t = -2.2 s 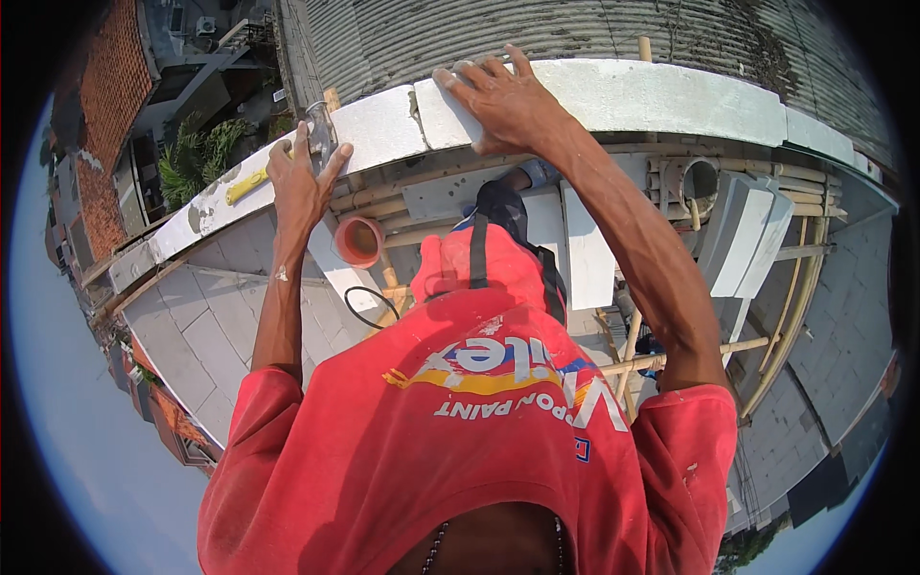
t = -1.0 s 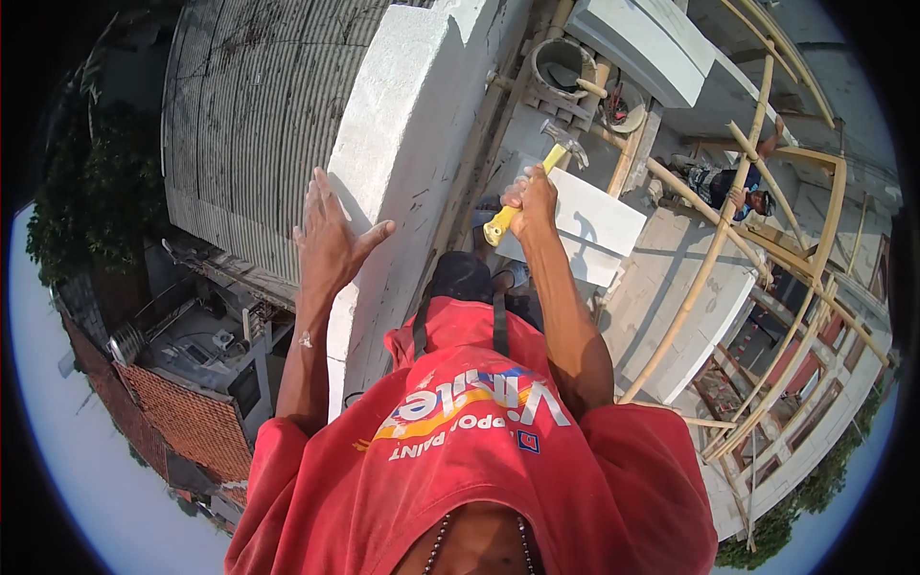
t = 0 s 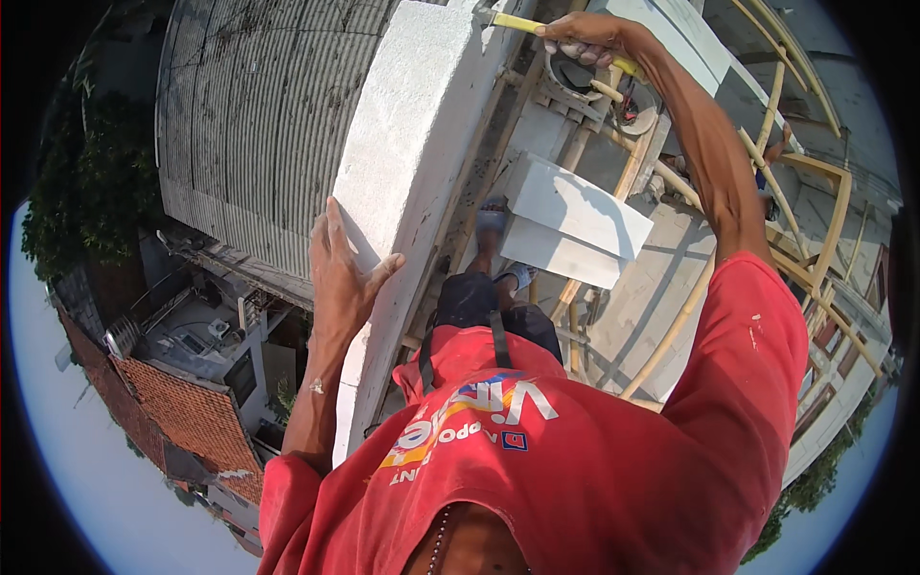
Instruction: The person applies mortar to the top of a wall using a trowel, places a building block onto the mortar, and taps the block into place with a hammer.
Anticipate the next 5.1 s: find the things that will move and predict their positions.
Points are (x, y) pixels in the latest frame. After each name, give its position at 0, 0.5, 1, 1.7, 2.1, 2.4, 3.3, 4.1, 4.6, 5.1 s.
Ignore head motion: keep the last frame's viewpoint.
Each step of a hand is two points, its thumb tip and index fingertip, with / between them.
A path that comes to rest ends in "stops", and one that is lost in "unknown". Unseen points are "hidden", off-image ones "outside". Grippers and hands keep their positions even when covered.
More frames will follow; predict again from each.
yellow-handled claw hammer: (543, 30) (531, 33) outside (627, 58) (467, 226) (469, 241) (487, 97) (474, 338) (425, 352) (455, 350)
left hand: (402, 263)/(329, 204) (403, 262)/(333, 203) (401, 262)/(329, 206) (391, 265)/(322, 211) (382, 264)/(315, 213) (386, 263)/(318, 214) (404, 255)/(330, 206) (371, 353)/(309, 298) (371, 353)/(310, 294) (352, 355)/(309, 295)
right hand: (537, 27)/(559, 49) (518, 8)/(518, 27) outside/(679, 1) (642, 15)/(630, 28) (460, 219)/(451, 230) (467, 233)/(454, 240) (507, 132)/(539, 122) (470, 319)/(470, 340) (420, 338)/(426, 352) (446, 337)/(448, 356)

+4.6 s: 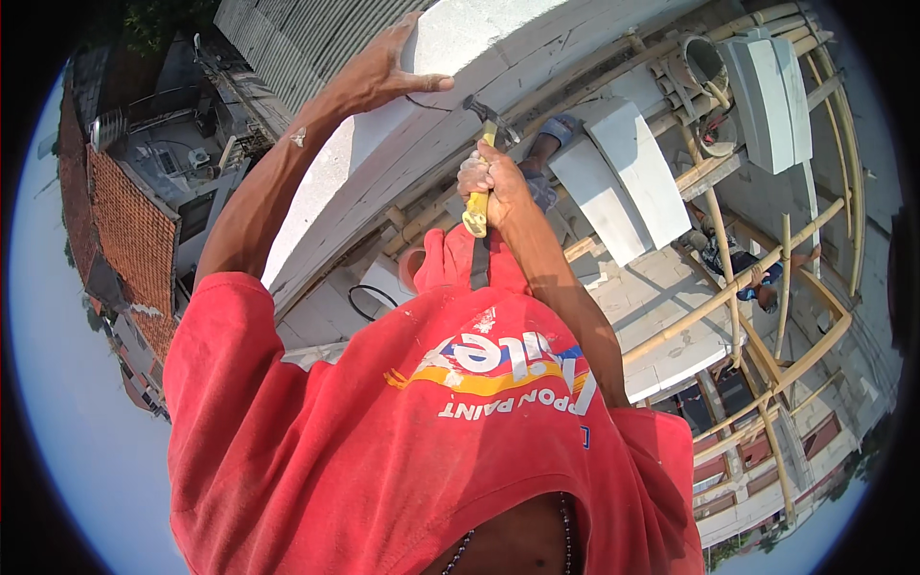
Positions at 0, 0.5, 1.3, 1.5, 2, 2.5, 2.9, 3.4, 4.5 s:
yellow-handled claw hammer: (483, 158) (534, 159) (704, 143) (732, 129) (805, 73) (749, 3) outside (745, 41) (678, 26)
left hand: (450, 95)/(413, 18) (433, 77)/(410, 19) outside outside outside outside outside outside (579, 6)/outside
right hand: (487, 139)/(486, 157) (531, 141)/(525, 160) (702, 155)/(689, 157) (734, 139)/(719, 146) (805, 74)/(798, 77) (743, 5)/(732, 9) (733, 6)/(721, 12) (742, 41)/(734, 45) (673, 19)/(677, 29)

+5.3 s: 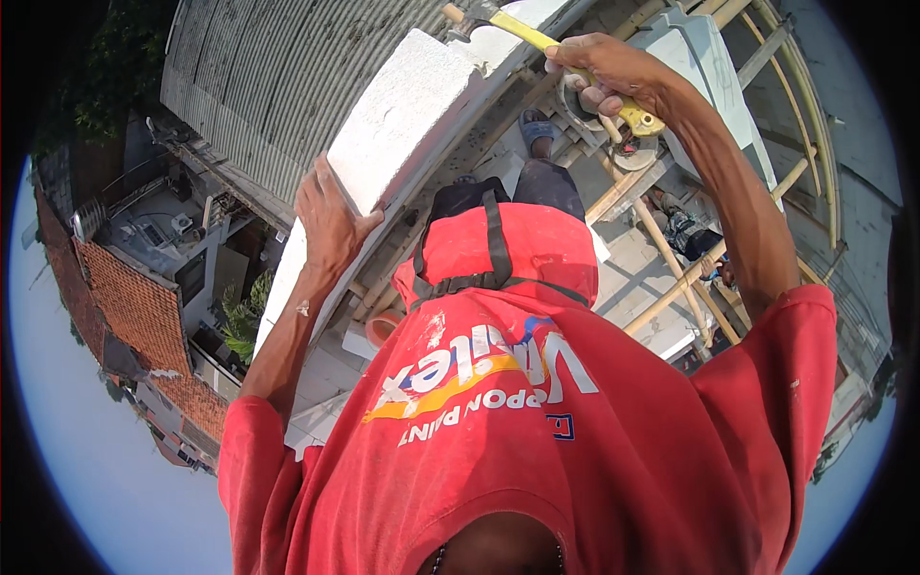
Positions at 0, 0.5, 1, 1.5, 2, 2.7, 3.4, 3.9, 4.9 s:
yellow-handled claw hammer: (543, 45) outside (316, 29) (244, 100) (387, 163) (713, 91) (368, 141) (333, 161) (315, 293)
left hand: (376, 214)/(319, 154) (364, 187)/(301, 159) (320, 240)/(348, 231) (320, 235)/(366, 246) (324, 251)/(360, 271) (365, 126)/(337, 122) (391, 177)/(353, 128) (347, 169)/(317, 150) (314, 212)/(259, 205)
right hand: (540, 68)/(556, 80) outside/(589, 21) (370, 12)/(414, 14) (308, 83)/(343, 59) (450, 133)/(463, 116) (695, 124)/(683, 142) (394, 146)/(372, 112) (608, 126)/(620, 125) (611, 135)/(606, 139)

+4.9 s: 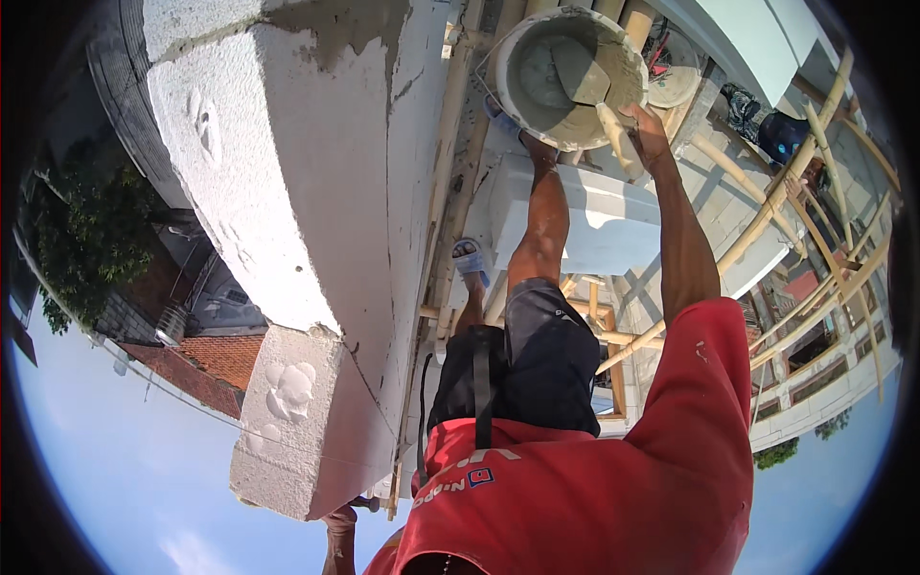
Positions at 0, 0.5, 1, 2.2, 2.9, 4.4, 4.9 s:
yellow-handled claw hammer: (362, 503) (302, 416) (291, 436) (338, 504) stops
white mortar bucket: (569, 78) (680, 342) (636, 484) (528, 468) (517, 447) (472, 385) (486, 369)
wooden-handled trowel: (592, 95) (661, 345) (624, 475) (540, 448) (552, 462) (422, 442) (395, 434)
left hand: (321, 498)/(286, 477) (341, 461)/(271, 436) (333, 461)/(259, 415) (484, 504)/(494, 464) (491, 477)/(479, 442) (453, 409)/(437, 383) (459, 396)/(448, 370)
right hand: (624, 104)/(619, 106) (672, 372)/(662, 360) (627, 480)/(626, 473) (556, 470)/(559, 450) (548, 479)/(569, 477) (433, 461)/(426, 456) (396, 462)/(394, 453)

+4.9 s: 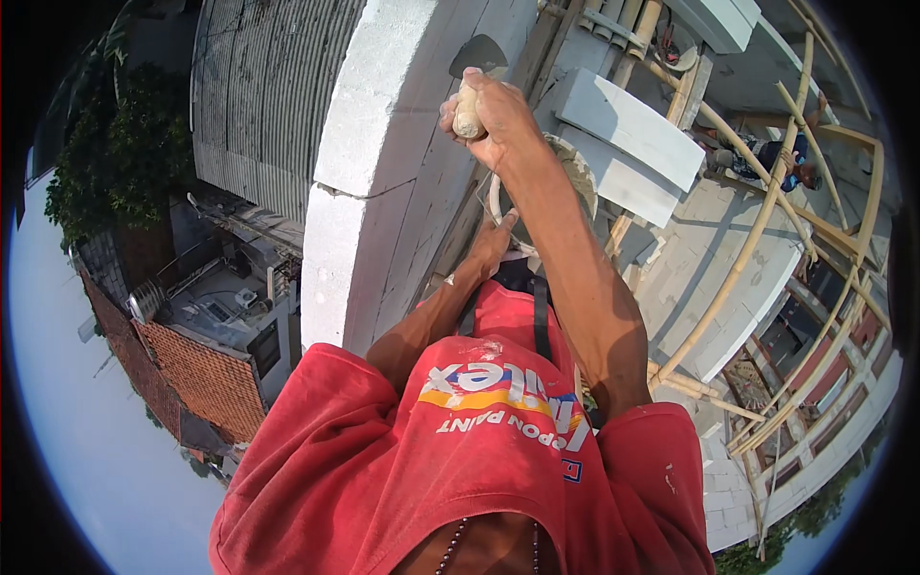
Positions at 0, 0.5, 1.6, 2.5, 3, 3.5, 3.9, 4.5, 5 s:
white mortar bucket: (553, 187) (557, 169) (557, 152) (568, 168) (582, 181) (565, 178) (548, 195) (519, 220) (523, 210)
wooden-handled trowel: (474, 78) (643, 227) (571, 212) (377, 211) (379, 146) (638, 264) (603, 240) (481, 115) (466, 115)
left hand: (515, 216)/(500, 200) (511, 184)/(497, 143) (504, 191)/(512, 185) (533, 221)/(529, 198) (534, 217)/(532, 184) (515, 209)/(509, 184) (508, 221)/(509, 213) (484, 234)/(476, 222) (491, 227)/(480, 216)
right hand: (472, 75)/(463, 90) (659, 267)/(663, 260) (617, 297)/(600, 268) (433, 252)/(434, 250) (427, 181)/(436, 175) (635, 319)/(648, 299) (598, 306)/(590, 285) (473, 152)/(464, 152) (466, 158)/(452, 166)

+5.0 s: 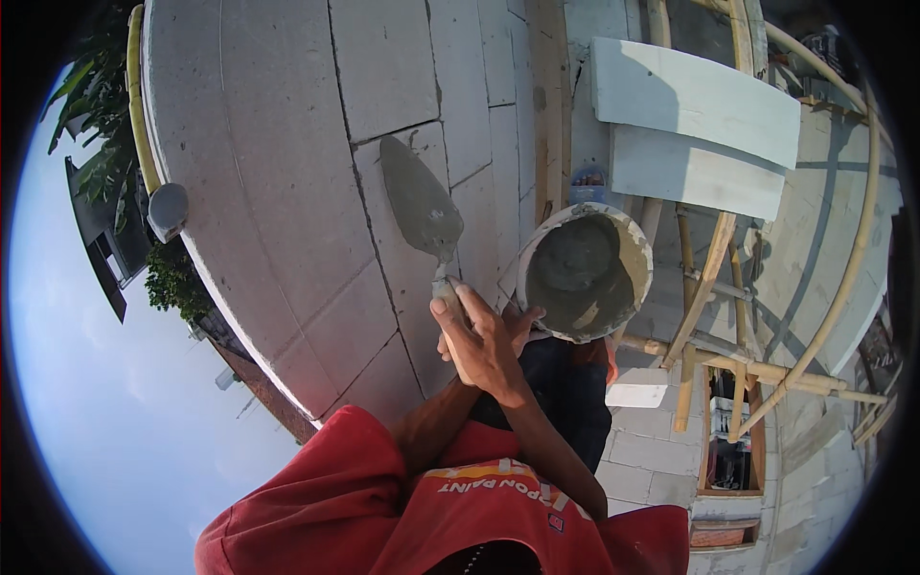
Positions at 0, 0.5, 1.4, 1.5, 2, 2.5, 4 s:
white mortar bucket: (584, 272) (575, 227) (609, 242) (609, 238) (586, 200) (565, 228) (574, 241)
wooden-handled trowel: (430, 223) (612, 253) (607, 274) (606, 273) (591, 263) (430, 184) (432, 139)
left hand: (543, 311)/(533, 291) (539, 270)/(523, 251) (556, 264)/(550, 231) (556, 261)/(548, 234) (541, 239)/(533, 219) (528, 258)/(521, 246) (533, 279)/(524, 268)
right hand: (436, 302)/(441, 294) (614, 317)/(621, 301) (637, 305)/(646, 285) (639, 309)/(648, 288) (620, 307)/(629, 286) (456, 266)/(465, 231) (449, 211)/(461, 177)

